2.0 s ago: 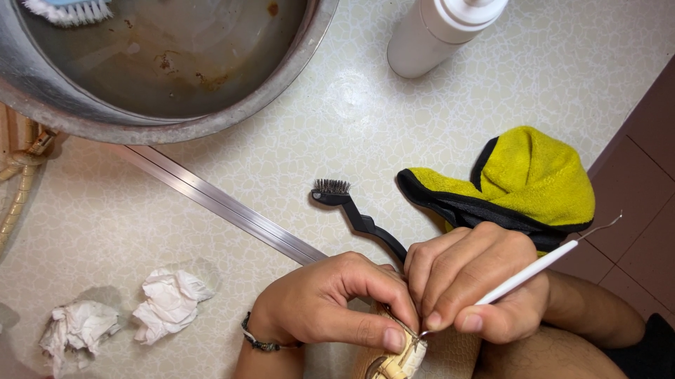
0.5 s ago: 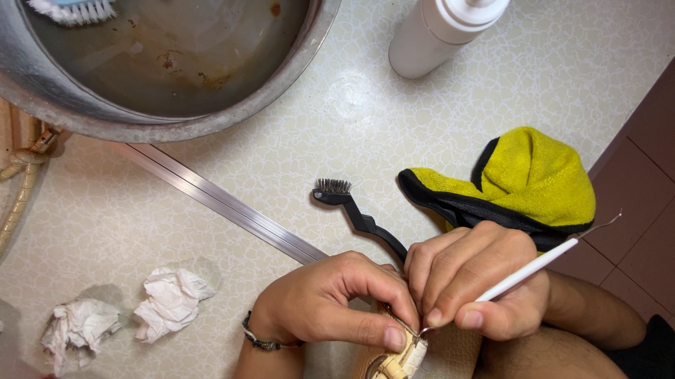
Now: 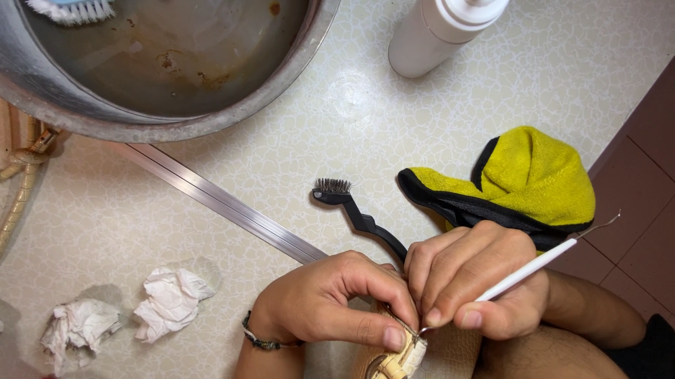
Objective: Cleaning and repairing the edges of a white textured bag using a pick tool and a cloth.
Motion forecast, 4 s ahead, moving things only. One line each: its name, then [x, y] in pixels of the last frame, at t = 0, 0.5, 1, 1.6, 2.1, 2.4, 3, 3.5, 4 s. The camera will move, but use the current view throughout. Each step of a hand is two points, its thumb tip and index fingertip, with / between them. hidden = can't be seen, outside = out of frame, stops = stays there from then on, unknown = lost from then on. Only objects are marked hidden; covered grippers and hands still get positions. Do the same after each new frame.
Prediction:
right hand: [460, 319]/[432, 327] [461, 322]/[432, 329] [460, 319]/[431, 325] [464, 338]/[443, 343] [463, 333]/[442, 338] [463, 333]/[442, 339] [461, 333]/[441, 338] [462, 335]/[441, 342] [461, 331]/[437, 337]

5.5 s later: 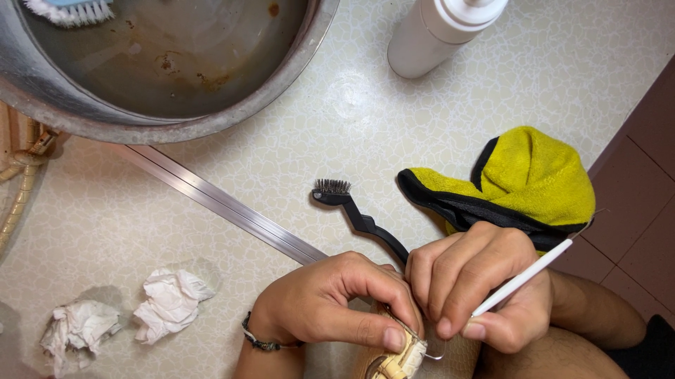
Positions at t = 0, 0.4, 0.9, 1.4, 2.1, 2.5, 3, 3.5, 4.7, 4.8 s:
white-handled metal pick tool: [519, 280] [514, 293] [521, 286] [517, 283] [518, 282] [518, 284] [514, 280] stops
right hand: [465, 332]/[443, 337] [456, 352]/[443, 349] [464, 352]/[451, 349] [457, 339]/[446, 339] [455, 337]/[445, 339] [456, 338]/[443, 339] stops

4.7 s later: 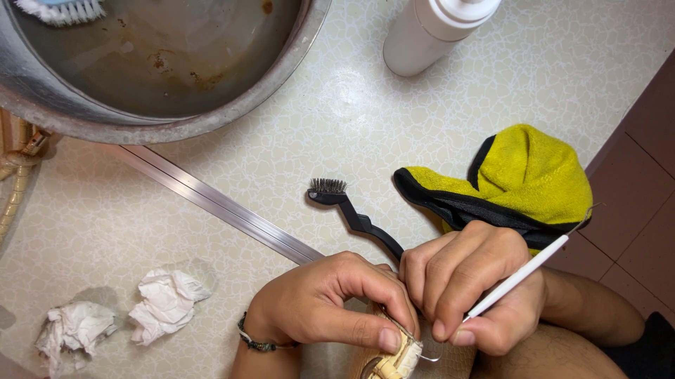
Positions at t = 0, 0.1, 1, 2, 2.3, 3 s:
white-handled metal pick tool: [514, 279] [514, 278] [513, 279] [516, 271] [521, 265] [517, 263]
right hand: [454, 336]/[440, 337] [454, 336]/[439, 336] [454, 337]/[439, 336] [454, 323]/[431, 328] [458, 320]/[431, 325] [457, 319]/[427, 324]

